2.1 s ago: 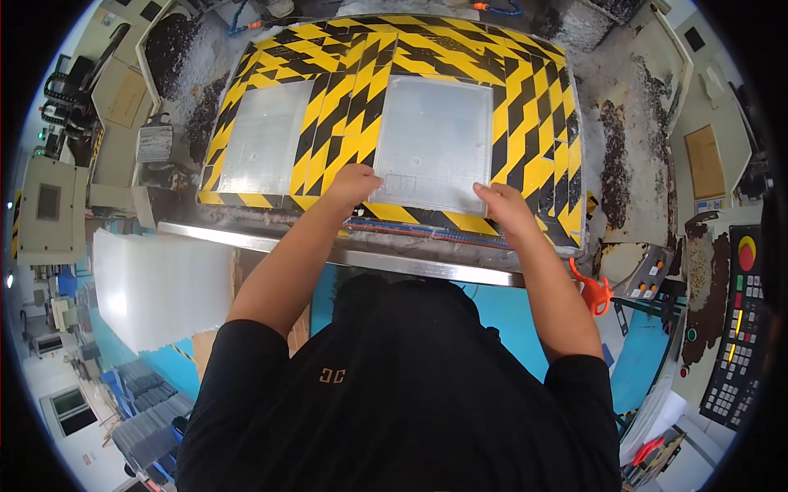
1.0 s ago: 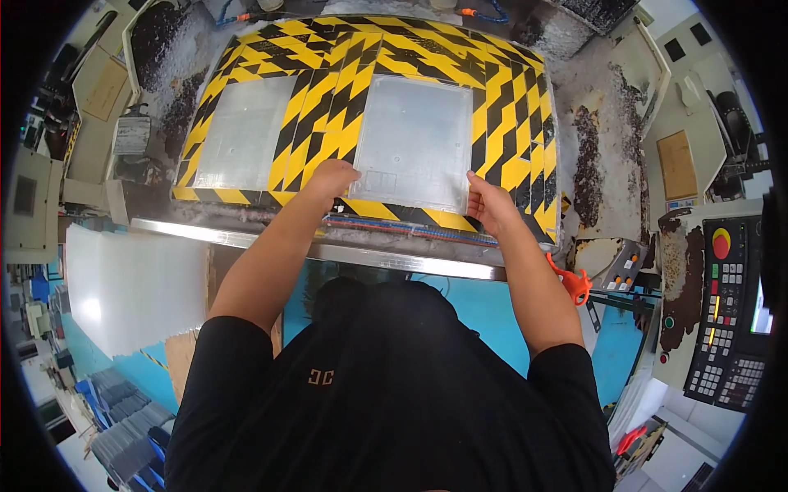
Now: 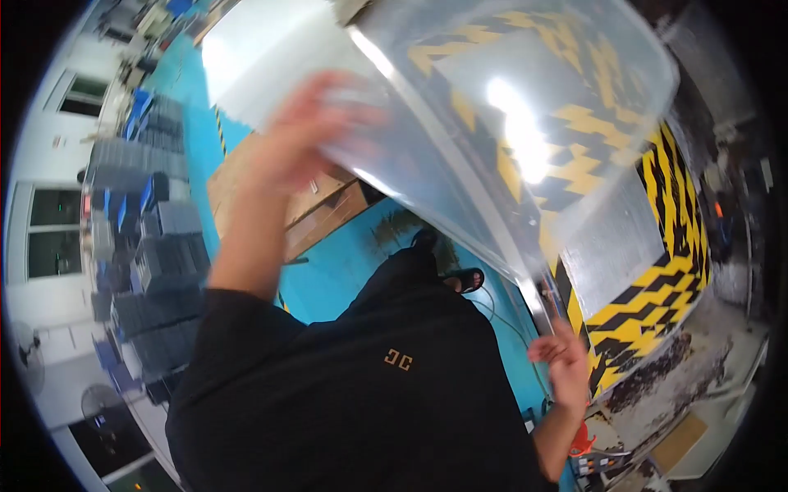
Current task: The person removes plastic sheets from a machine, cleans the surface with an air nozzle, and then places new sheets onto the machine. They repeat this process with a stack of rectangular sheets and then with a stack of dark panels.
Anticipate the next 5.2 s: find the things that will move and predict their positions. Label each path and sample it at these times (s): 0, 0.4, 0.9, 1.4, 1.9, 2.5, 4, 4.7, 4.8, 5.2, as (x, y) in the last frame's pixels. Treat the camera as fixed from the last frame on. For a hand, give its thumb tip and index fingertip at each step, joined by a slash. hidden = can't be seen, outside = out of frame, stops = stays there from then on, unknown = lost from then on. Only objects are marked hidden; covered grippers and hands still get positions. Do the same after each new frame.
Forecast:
clear rimmed plastic sheet: (505, 135) (174, 163) (251, 214) (254, 205) stops
orange air blow gun: (580, 440) (580, 440) (606, 390) (365, 414) (493, 237) (503, 191) (521, 254) (581, 357) (552, 300) (606, 255)
left hand: (339, 124)/(356, 90) (161, 225)/(161, 210) (244, 247)/(245, 243) (214, 146)/(219, 136) (208, 22)/(204, 12) (219, 29)/(220, 21) (219, 33)/(221, 23) (216, 29)/(221, 21) (207, 32)/(218, 25) (203, 30)/(222, 21)
right hand: (557, 349)/(558, 321) (564, 405)/(563, 408) (606, 375)/(608, 364) (378, 416)/(427, 390) (472, 258)/(500, 258) (494, 210)/(524, 213) (507, 282)/(533, 282) (556, 357)/(568, 372) (551, 322)/(564, 339) (598, 267)/(607, 282)

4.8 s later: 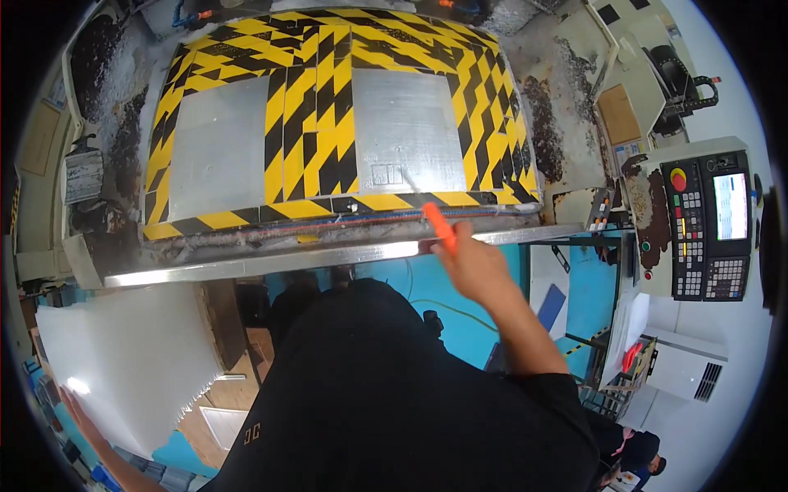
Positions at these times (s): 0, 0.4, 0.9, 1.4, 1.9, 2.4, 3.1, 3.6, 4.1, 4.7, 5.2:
orange air blow gun: (440, 226) (427, 150) (322, 196) (400, 149) (554, 238) stops
translucent plastic sheet: hidden hidden hidden hidden (98, 327) (93, 387) (86, 369) (208, 259) (415, 129) (410, 130) (406, 132)
left hand: (68, 396)/(64, 381) (64, 398)/(62, 376) (74, 390)/(65, 380) (72, 387)/(62, 378) (83, 404)/(83, 406) (108, 424)/(122, 432) (111, 429)/(123, 438) (210, 378)/(179, 348) (364, 154)/(362, 143) (356, 177)/(364, 136) unknown
right hand: (459, 234)/(480, 226) (433, 160)/(451, 156) (341, 196)/(355, 175) (397, 168)/(411, 155) (487, 277)/(494, 276) (117, 359)/(95, 329) (59, 308)/(69, 283) (364, 258)/(359, 237) (467, 156)/(470, 152) (461, 159)/(464, 156) (454, 158)/(465, 136)

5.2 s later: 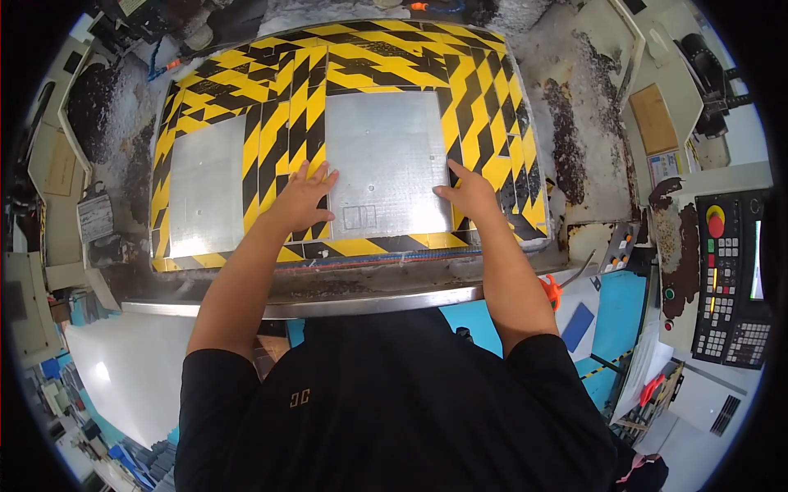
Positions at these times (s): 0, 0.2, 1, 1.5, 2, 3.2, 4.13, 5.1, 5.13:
orange air blow gun: (553, 292) (553, 292) (553, 292) (553, 292) (553, 292) (553, 292) (249, 441) (493, 304) (493, 304)
right hand: (439, 190)/(455, 161) (436, 192)/(451, 163) (434, 192)/(449, 164) (438, 189)/(452, 160) (435, 190)/(450, 160) (460, 338)/(469, 311) (256, 436)/(253, 418) (406, 358)/(420, 353) (401, 359)/(416, 353)

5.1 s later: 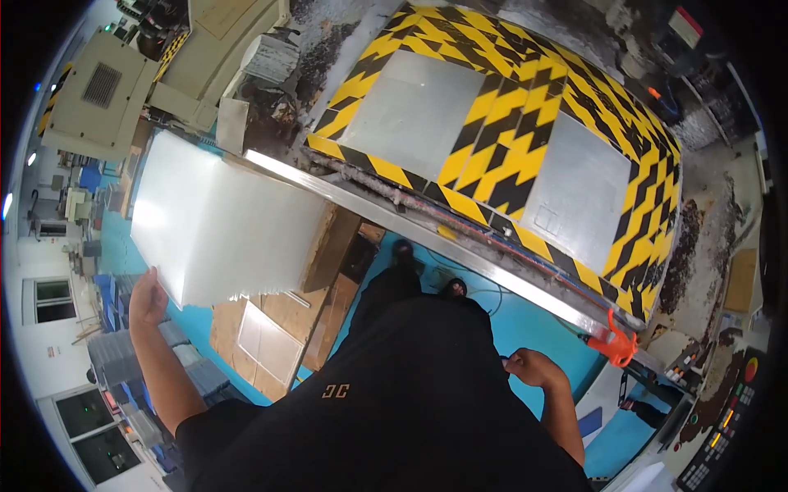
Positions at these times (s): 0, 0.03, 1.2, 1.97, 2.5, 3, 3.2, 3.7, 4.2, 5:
translucent plastic sheet: (170, 212) (168, 212) (181, 236) (420, 115) stops
left hand: (151, 262)/(156, 266) (151, 263)/(156, 266) (109, 237)/(121, 231) (350, 119)/(364, 97) (344, 138)/(373, 110) stops
right hand: (504, 361)/(511, 363) (503, 359)/(512, 361) (431, 203)/(432, 198) (464, 139)/(466, 134) (455, 146)/(458, 144) (440, 146)/(474, 136) stops

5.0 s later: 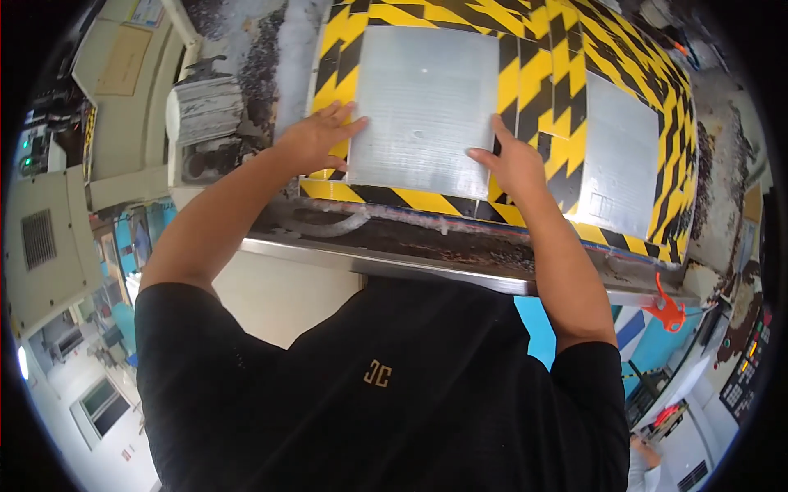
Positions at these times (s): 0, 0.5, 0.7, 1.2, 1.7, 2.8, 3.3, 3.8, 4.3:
translucent plastic sheet: (425, 111) (421, 109) (424, 107) (427, 107) (428, 107) (446, 86) stops
left hand: (339, 166)/(363, 120) (340, 168)/(364, 121) (339, 167)/(363, 120) (337, 172)/(362, 124) (330, 166)/(359, 119) (472, 177)/(499, 147) (570, 226)/(583, 193) (567, 220)/(579, 184) (567, 216)/(576, 177)
right hand: (472, 152)/(498, 118) (472, 154)/(500, 119) (472, 152)/(499, 118) (470, 156)/(496, 120) (468, 154)/(494, 120) (615, 318)/(613, 321) (714, 271)/(717, 279) (694, 280)/(706, 288) (697, 280)/(709, 291)

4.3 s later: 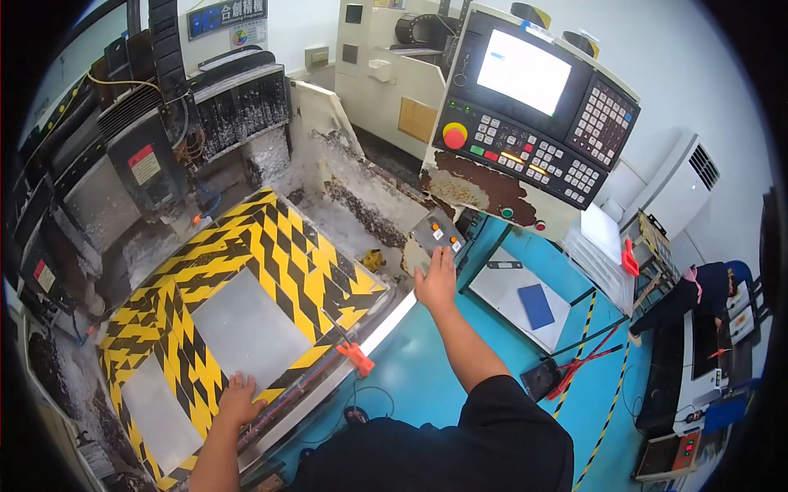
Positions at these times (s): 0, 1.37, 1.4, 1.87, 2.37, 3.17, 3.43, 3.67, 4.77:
left hand: (266, 403)/(250, 376) outside outside outside outside outside outside outside unknown
right hand: (419, 269)/(441, 248) (392, 415)/(398, 411) (388, 415)/(394, 411) (431, 410)/(438, 402) (441, 421)/(446, 417) (435, 420)/(448, 417) (415, 427)/(422, 416) (395, 444)/(402, 438) outside

